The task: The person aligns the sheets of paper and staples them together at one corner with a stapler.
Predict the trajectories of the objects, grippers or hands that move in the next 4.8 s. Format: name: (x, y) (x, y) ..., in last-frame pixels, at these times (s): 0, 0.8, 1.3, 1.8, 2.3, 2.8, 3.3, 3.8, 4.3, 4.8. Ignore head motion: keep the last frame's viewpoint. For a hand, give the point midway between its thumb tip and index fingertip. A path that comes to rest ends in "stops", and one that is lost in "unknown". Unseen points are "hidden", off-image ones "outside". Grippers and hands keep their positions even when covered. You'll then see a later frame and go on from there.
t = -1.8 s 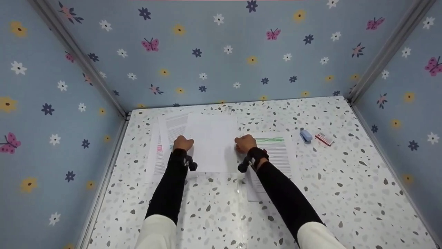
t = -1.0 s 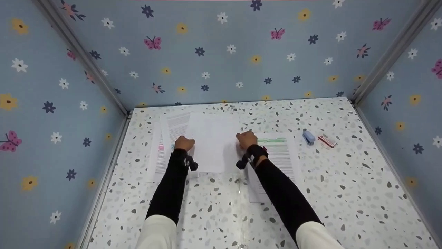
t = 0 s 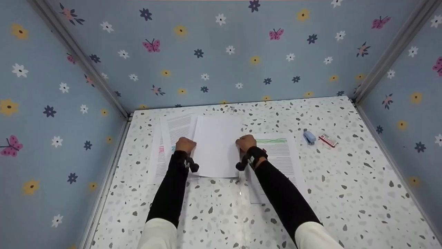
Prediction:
blank white paper sheet: (217, 145) (224, 136) (233, 138) (249, 140) (262, 147) (270, 153) (274, 161) (276, 166) stops
left hand: (188, 142) (195, 135) (204, 137) (219, 139) (233, 145) (241, 150) (245, 158) (247, 163) stops
right hand: (234, 140) (242, 130) (251, 131) (268, 134) (282, 141) (289, 147) (294, 154) stops

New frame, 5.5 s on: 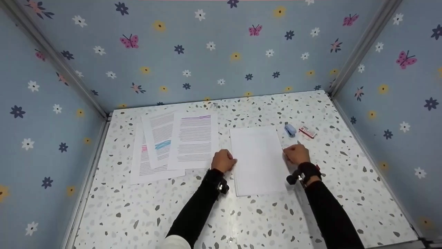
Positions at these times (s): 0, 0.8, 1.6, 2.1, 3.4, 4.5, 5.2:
left hand: (229, 157) (227, 156) (226, 156) (219, 151) (167, 129) (165, 136) (166, 137)
right hand: (280, 148) (278, 148) (279, 148) (277, 141) (228, 121) (216, 133) (216, 130)

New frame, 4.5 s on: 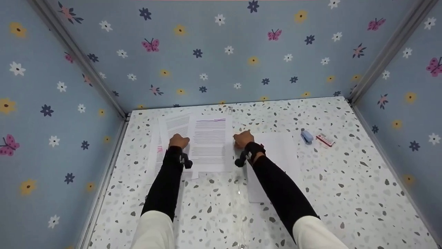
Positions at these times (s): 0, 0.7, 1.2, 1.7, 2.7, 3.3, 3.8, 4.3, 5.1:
purple-highlighted printed sheet: (209, 142) (210, 143) (211, 143) (210, 142) (213, 143) (220, 138) (225, 132) (241, 131) (264, 143)
left hand: (180, 138) (181, 139) (184, 140) (182, 138) (185, 135) (192, 132) (197, 128) (210, 130) (235, 137)
right hand: (231, 137) (231, 134) (228, 139) (230, 142) (229, 139) (236, 133) (243, 129) (258, 128) (282, 140)

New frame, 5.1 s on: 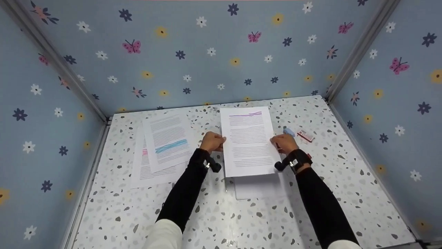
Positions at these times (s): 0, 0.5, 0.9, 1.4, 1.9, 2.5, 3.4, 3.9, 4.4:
purple-highlighted printed sheet: (249, 141) (258, 151) (259, 156) (259, 161) stops
left hand: (220, 136) (229, 148) (231, 152) (231, 156) (230, 158) (229, 157) stops
right hand: (266, 137) (275, 147) (276, 152) (275, 156) (274, 155) (275, 155) stops

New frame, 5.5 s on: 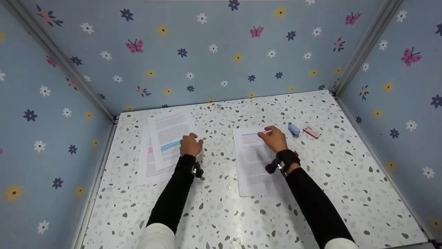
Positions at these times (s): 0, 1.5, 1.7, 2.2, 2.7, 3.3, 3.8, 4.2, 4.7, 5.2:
blue-highlighted printed sheet: (174, 138) (206, 144) (206, 144) (205, 144) (205, 145) (205, 146) (205, 145) (207, 137) (216, 131) (233, 128)
pink-highlighted printed sheet: (148, 153) (175, 164) (175, 165) (192, 178) stops
left hand: (195, 136) (197, 151) (195, 149) (173, 141) (174, 141) (174, 144) (179, 145) (177, 140) (187, 132) (204, 128)
right hand: (257, 128) (233, 139) (232, 139) (227, 134) (224, 137) (221, 140) (221, 139) (224, 133) (234, 126) (251, 123)

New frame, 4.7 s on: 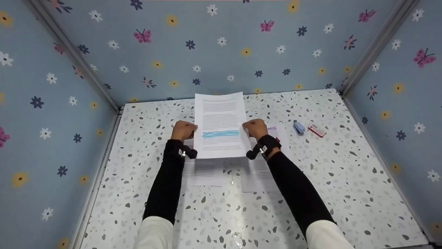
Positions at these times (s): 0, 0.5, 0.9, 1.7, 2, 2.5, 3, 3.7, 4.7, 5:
blue-highlighted printed sheet: (221, 125) (238, 123) (253, 124) (266, 139) (266, 145) (266, 151) (266, 155) stops
left hand: (192, 126) (209, 122) (223, 123) (237, 139) (238, 145) (238, 151) (239, 154) (237, 152) (233, 149) (233, 147)
right hand: (239, 121) (257, 119) (273, 120) (286, 136) (285, 142) (285, 148) (285, 150) (284, 150) (290, 145) (290, 143)

